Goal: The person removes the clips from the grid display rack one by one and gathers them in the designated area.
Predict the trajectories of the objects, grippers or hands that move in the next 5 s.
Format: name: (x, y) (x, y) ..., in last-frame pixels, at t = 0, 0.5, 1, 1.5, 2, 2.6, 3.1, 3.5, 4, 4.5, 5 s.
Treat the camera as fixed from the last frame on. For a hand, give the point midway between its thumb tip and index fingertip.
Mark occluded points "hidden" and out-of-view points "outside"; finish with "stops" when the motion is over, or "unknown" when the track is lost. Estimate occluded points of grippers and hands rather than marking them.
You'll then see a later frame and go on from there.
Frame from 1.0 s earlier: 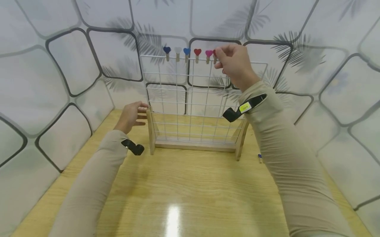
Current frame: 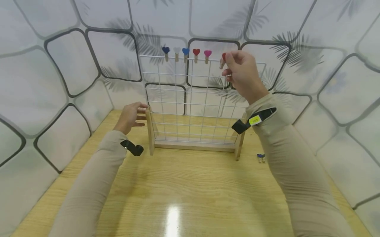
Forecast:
red heart clip: (223, 61) (237, 84) (253, 108) (265, 127) (273, 141) (278, 153) (281, 162) stops
right hand: (223, 56) (237, 81) (253, 104) (265, 123) (273, 137) (277, 150) (278, 159) (279, 159) (280, 157) (285, 137) (268, 96)

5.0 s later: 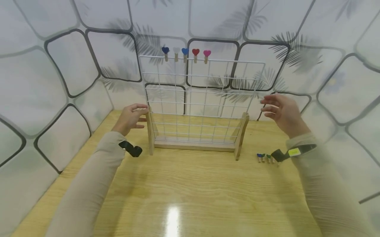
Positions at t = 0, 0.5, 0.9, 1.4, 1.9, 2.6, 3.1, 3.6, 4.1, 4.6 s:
pink heart clip: (207, 56) (207, 56) (207, 56) (206, 56) (210, 53) (219, 71) (235, 96) (265, 119) (283, 139) (290, 157)
right hand: (268, 95) (236, 67) (218, 50) (204, 54) (210, 48) (217, 68) (234, 92) (264, 117) (283, 136) (289, 150)

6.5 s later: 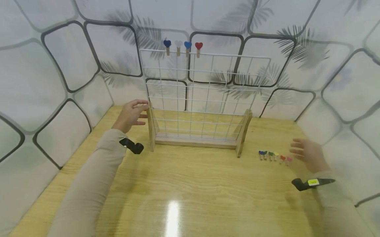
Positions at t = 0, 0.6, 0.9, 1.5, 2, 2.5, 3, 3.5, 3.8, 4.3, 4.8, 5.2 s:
red heart clip: (198, 49) (198, 49) (198, 49) (198, 49) (198, 49) (198, 49) (198, 50) (203, 46) (222, 67) (253, 111) (268, 138) (267, 154)

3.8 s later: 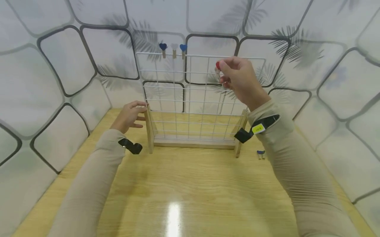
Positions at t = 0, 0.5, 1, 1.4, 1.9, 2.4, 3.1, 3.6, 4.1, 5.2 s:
red heart clip: (218, 68) (249, 111) (265, 137) (264, 153) (262, 162) (260, 165) stops
right hand: (217, 64) (250, 107) (265, 134) (263, 149) (261, 159) (261, 161) (262, 138) (241, 115) (223, 97) (204, 55)

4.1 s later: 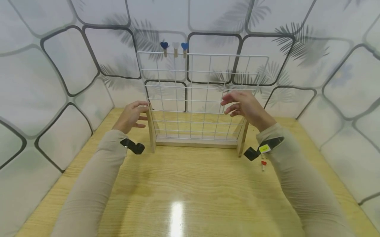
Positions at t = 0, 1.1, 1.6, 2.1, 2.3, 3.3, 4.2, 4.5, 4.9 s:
light blue heart clip: (185, 49) (185, 49) (185, 49) (184, 50) (184, 50) (190, 45) (245, 102) (262, 117) (275, 140)
right hand: (225, 96) (205, 53) (191, 41) (182, 45) (183, 45) (190, 40) (243, 98) (260, 115) (274, 136)

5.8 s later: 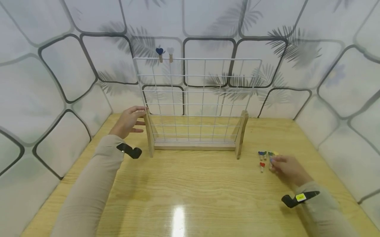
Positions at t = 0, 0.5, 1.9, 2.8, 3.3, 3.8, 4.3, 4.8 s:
right hand: (270, 162) (269, 163) (268, 142) (231, 103) (216, 84) (199, 61) (178, 47) (169, 50)

